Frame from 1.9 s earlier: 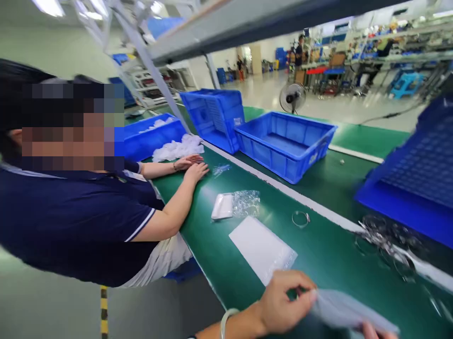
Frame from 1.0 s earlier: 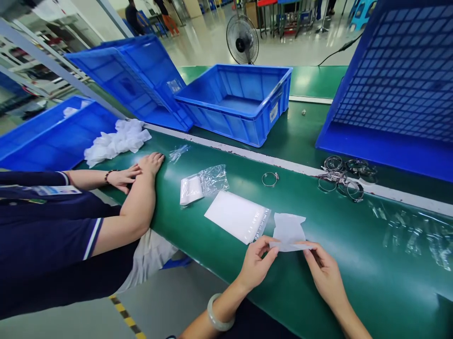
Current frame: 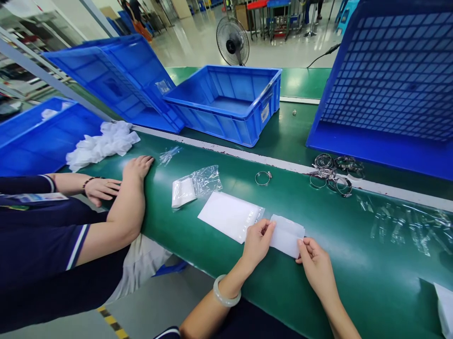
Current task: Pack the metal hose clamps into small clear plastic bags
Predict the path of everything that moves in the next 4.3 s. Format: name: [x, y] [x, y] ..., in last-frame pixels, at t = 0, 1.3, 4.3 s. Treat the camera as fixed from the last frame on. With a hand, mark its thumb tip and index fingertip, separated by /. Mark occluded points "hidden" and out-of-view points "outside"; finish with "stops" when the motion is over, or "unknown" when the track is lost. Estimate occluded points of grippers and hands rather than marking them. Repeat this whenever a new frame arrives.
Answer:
left hand: [275, 223]/[272, 235] [275, 239]/[271, 213] outside
right hand: [298, 241]/[296, 248] [281, 245]/[290, 217] [315, 199]/[315, 187]

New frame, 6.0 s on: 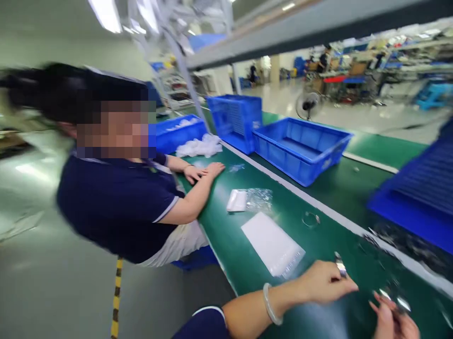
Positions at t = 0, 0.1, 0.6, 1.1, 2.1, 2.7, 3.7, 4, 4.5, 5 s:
metal hose clamp: [340, 266] [337, 265] [345, 275] [345, 279] [347, 285] [349, 292] [360, 328] outside outside [343, 332]
metal hose clamp: hidden [398, 305] [383, 301] [366, 297] [361, 295] [361, 296] [374, 333] outside outside [345, 333]
small translucent plastic bag: hidden hidden hidden hidden hidden [273, 239] [331, 256] [343, 295] [349, 296] [346, 288]
left hand: [361, 290]/[358, 295] [359, 290]/[358, 299] [367, 307]/[377, 305] [370, 314]/[371, 313] [372, 324]/[364, 323] [306, 266]/[303, 268] [320, 260]/[322, 264] [347, 322]/[346, 325] [343, 319]/[347, 323] [320, 310]/[320, 310]

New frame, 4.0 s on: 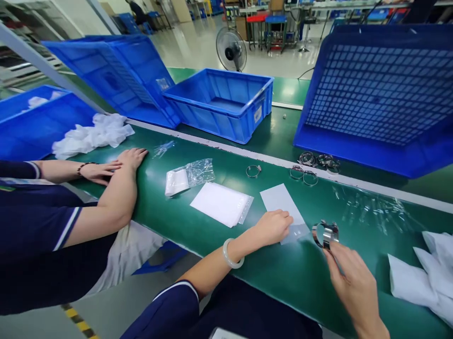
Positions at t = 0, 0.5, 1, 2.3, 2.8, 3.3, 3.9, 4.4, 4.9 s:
metal hose clamp: [321, 235] [285, 241] [286, 232] [287, 223] [281, 217] hidden hidden hidden hidden
metal hose clamp: [329, 234] [287, 241] [288, 232] [288, 222] [283, 217] hidden hidden hidden hidden
small translucent plastic bag: [282, 211] [284, 209] [285, 206] [286, 202] [278, 203] [284, 198] [266, 215] [264, 210] [265, 205]
left hand: [287, 225]/[287, 227] [282, 224]/[285, 225] [270, 228]/[270, 228] [275, 224]/[276, 226] [273, 225]/[274, 228] [276, 189]/[276, 192] [251, 234]/[249, 240] [257, 233]/[262, 238] [255, 233]/[266, 231]
right hand: [324, 255]/[321, 246] [298, 256]/[287, 252] [295, 247]/[287, 244] [289, 235]/[286, 234] [294, 224]/[297, 225] [304, 194]/[305, 200] [287, 239]/[285, 244] [263, 238]/[258, 236] [259, 232]/[254, 231]

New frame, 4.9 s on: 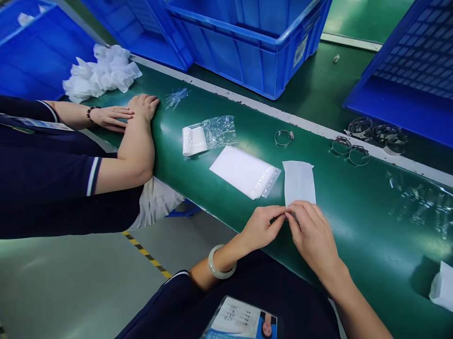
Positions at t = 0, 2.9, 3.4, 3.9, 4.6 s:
small translucent plastic bag: [299, 185] [302, 215] [312, 219] [313, 229] [313, 237]
left hand: [286, 215]/[298, 214] [308, 215]/[310, 219] [310, 219]/[310, 226] [307, 213]/[305, 220] [312, 230]/[314, 228]

